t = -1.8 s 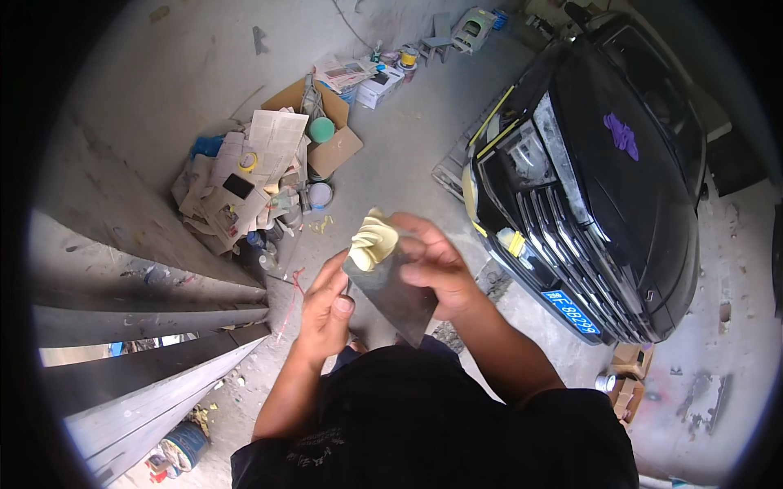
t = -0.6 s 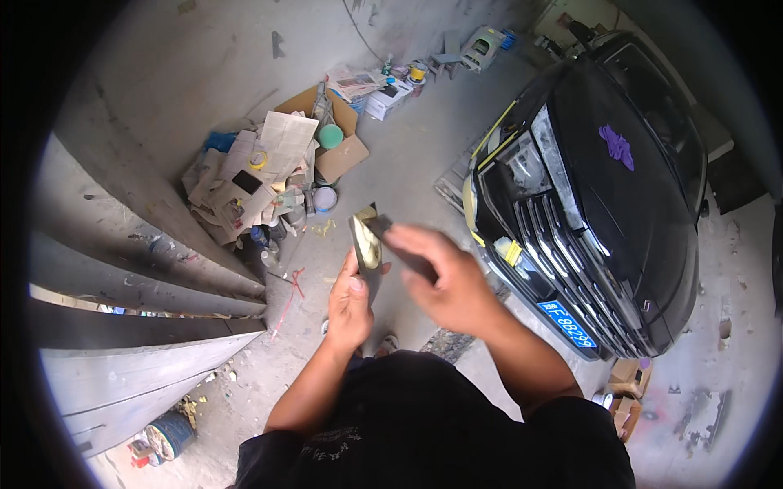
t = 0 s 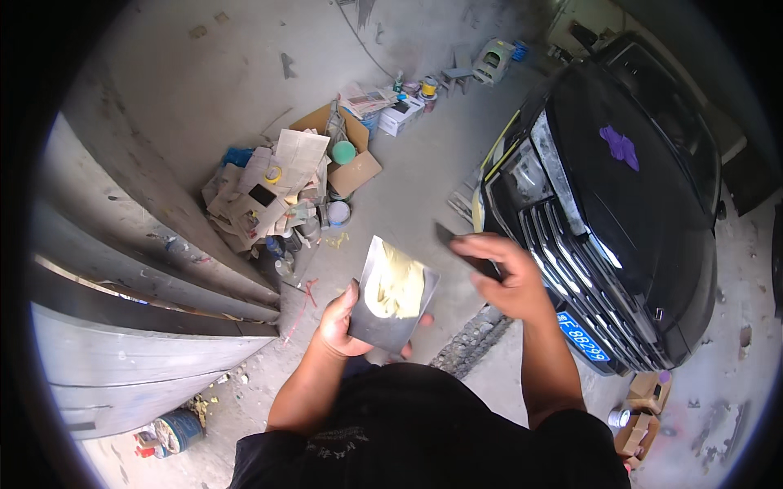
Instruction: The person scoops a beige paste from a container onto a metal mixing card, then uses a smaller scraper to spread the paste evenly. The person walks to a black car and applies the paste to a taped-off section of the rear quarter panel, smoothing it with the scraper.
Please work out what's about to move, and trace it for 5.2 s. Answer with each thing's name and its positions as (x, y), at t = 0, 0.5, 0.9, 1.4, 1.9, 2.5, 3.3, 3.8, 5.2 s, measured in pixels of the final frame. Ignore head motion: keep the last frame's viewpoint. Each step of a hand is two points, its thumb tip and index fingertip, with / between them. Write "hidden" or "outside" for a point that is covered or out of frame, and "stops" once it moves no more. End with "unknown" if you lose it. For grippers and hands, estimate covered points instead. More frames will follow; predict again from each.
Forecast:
large metal mixing card: (393, 297) (376, 244) (325, 244) (325, 199) (321, 245) (334, 210) (326, 216) (315, 202) (316, 238)
small metal scraper: (467, 251) (417, 263) (364, 221) (357, 193) (358, 209) (369, 235) (388, 177) (340, 212) (346, 208)
left hand: (343, 277)/(406, 269) (372, 263)/(384, 226) (283, 222)/(345, 228) (302, 207)/(327, 191) (287, 218)/(345, 228) (323, 222)/(345, 195) (296, 206)/(336, 205) (288, 202)/(318, 193) (288, 211)/(339, 219)
right hand: (476, 276)/(468, 239) (425, 249)/(422, 200) (372, 244)/(344, 191) (360, 221)/(363, 170) (381, 238)/(352, 185) (374, 218)/(385, 181) (387, 203)/(389, 158) (349, 236)/(344, 197) (364, 240)/(339, 191)

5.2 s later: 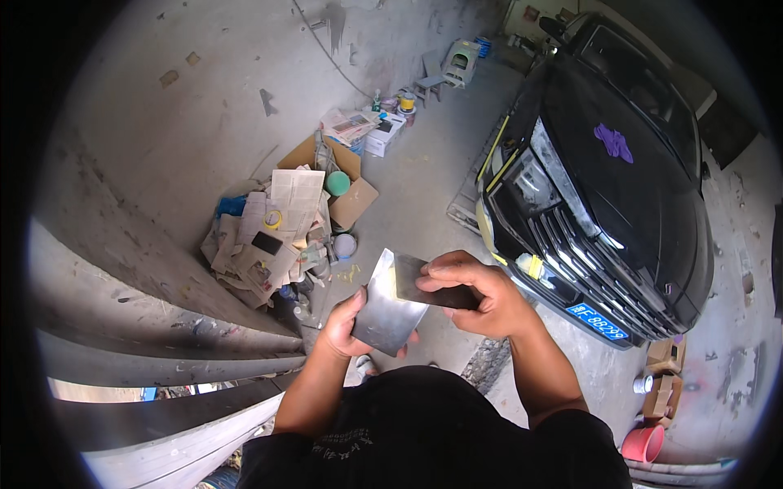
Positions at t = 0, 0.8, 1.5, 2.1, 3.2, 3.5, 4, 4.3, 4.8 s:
large metal mixing card: (388, 308) (393, 272) (378, 263) (390, 274) (380, 291) (373, 306) (368, 252) (383, 215) (406, 158)
small metal scraper: (433, 284) (436, 280) (460, 284) (470, 291) (455, 257) (414, 277) (403, 238) (415, 222) (484, 164)
left hand: (352, 287)/(403, 284) (391, 285)/(385, 260) (373, 273)/(371, 249) (380, 286)/(382, 257) (343, 277)/(388, 276) (340, 286)/(388, 286) (337, 250)/(374, 241) (361, 216)/(380, 209) (379, 150)/(408, 147)
right hand: (452, 308)/(429, 272) (443, 308)/(455, 270) (473, 292)/(491, 257) (477, 286)/(485, 253) (466, 281)/(476, 228) (437, 304)/(405, 259) (410, 273)/(402, 241) (427, 249)/(417, 224) (501, 165)/(488, 152)

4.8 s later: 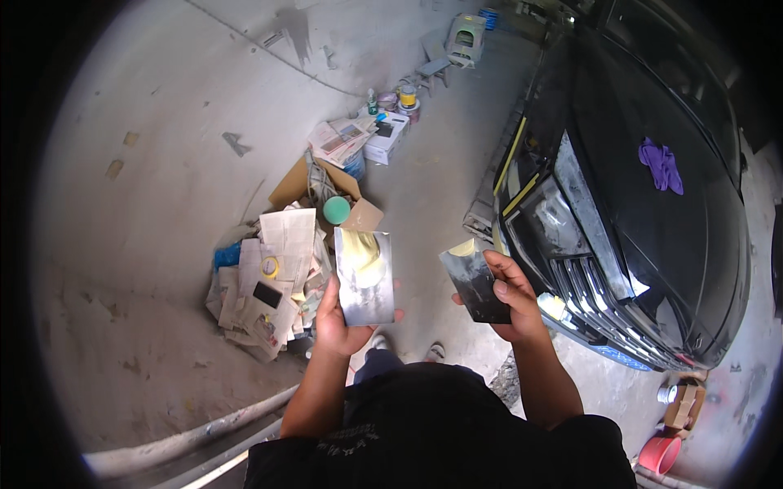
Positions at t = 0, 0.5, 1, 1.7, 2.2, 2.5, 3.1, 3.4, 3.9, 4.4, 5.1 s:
large metal mixing card: (365, 278) (370, 166) (436, 105) (522, 109) (527, 120) (518, 130) (505, 127) stops
small metal scraper: (475, 281) (462, 188) (485, 168) (481, 181) (474, 169) (501, 179) (513, 188) (515, 189) (513, 189) (512, 188) (512, 170)
left hand: (325, 274)/(368, 257) (347, 159)/(375, 156) (423, 92)/(444, 100) (534, 98)/(528, 119) (526, 107)/(526, 131) (511, 120)/(509, 132) (502, 119)/(495, 127) stops
right hand: (499, 285)/(484, 254) (480, 186)/(473, 173) (493, 170)/(495, 164) (483, 183)/(489, 193) (473, 169)/(479, 181) (497, 171)/(502, 184) (508, 175)/(512, 186) (510, 174)/(514, 186) (508, 176)/(512, 187) (505, 174)/(510, 185) (508, 155)/(513, 166)

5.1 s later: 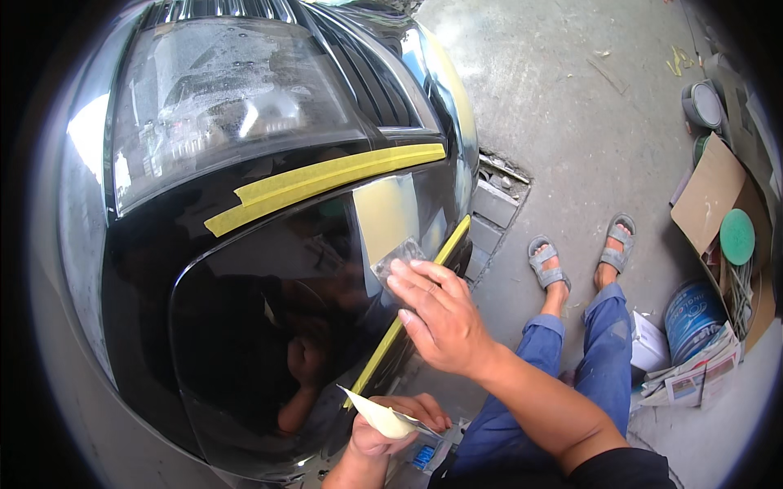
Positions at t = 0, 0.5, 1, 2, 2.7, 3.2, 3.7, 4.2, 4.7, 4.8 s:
large metal mixing card: (393, 417) (390, 424) (385, 426) (391, 431) (396, 421) (399, 413) (400, 409) (399, 406) (391, 403) (390, 383)
small metal scraper: (401, 268) (384, 208) (391, 292) (408, 301) (413, 283) (408, 245) (416, 193) (422, 205) (420, 260) (423, 268)
left hand: (409, 438)/(410, 413) (399, 444)/(415, 427) (380, 441)/(408, 427) (407, 448)/(407, 428) (396, 441)/(427, 424) (397, 438)/(430, 416) (399, 432)/(431, 412) (399, 429)/(434, 409) (402, 425)/(420, 396) (398, 410)/(401, 372)
right hand: (411, 314)/(395, 281) (404, 257)/(379, 209) (404, 336)/(383, 304) (423, 338)/(399, 319) (429, 324)/(411, 292) (422, 290)/(407, 251) (434, 235)/(420, 188) (440, 250)/(425, 203) (429, 301)/(416, 263) (435, 309)/(421, 273)

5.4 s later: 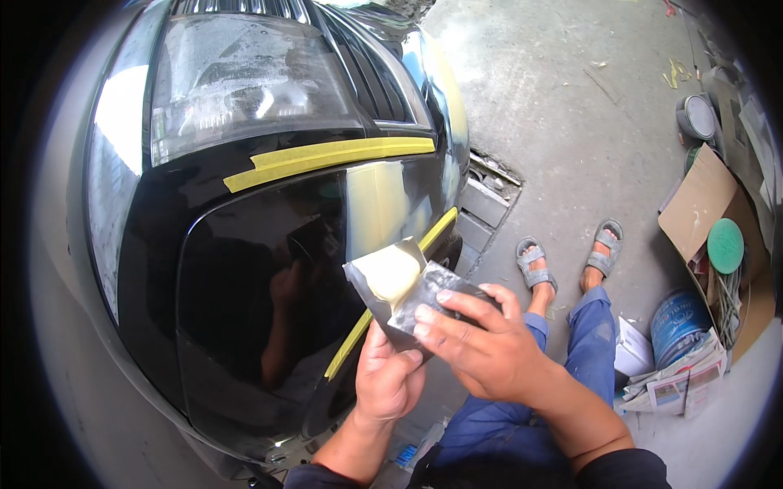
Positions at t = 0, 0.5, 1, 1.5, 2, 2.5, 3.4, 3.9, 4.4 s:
large metal mixing card: (391, 291) (338, 336) (339, 342) (323, 350) (324, 361) (313, 366) (306, 356) (303, 356) (306, 346)
small metal scraper: (440, 304) (399, 190) (381, 181) (386, 250) (382, 184) (369, 247) (420, 228) (361, 193) (413, 177)
left hand: (418, 357)/(406, 292) (367, 382)/(330, 326) (366, 388)/(336, 330) (354, 393)/(315, 337) (348, 399)/(314, 344) (341, 403)/(309, 350) (324, 390)/(288, 332) (325, 391)/(287, 332) (330, 382)/(289, 323)
right hand: (449, 351)/(426, 331) (416, 232)/(398, 188) (394, 227)/(380, 186) (392, 295)/(381, 259) (398, 230)/(382, 182) (378, 297)/(361, 254) (429, 279)/(415, 227) (377, 248)/(356, 201) (436, 202)/(414, 169)

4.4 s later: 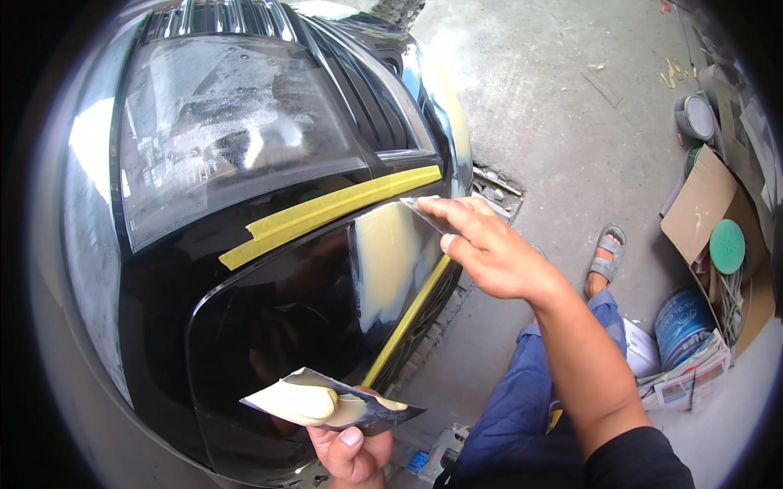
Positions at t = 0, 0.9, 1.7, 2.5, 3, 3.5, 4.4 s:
large metal mixing card: (330, 405) (335, 393) (368, 345) (416, 387) (409, 386) (402, 388) (396, 406)
small metal scraper: (425, 214) (398, 213) (498, 305) (403, 215) (393, 216) (401, 210) (404, 233)
left hand: (358, 436)/(310, 384) (366, 427)/(322, 365) (414, 406)/(360, 332) (418, 409)/(427, 386) (414, 409)/(422, 378) (412, 406)/(414, 380) (409, 415)/(410, 391)
right hand: (451, 240)/(425, 204) (434, 251)/(395, 217) (535, 368)/(504, 347) (447, 254)/(404, 217) (433, 259)/(394, 224) (440, 255)/(401, 219) (425, 288)/(403, 248)

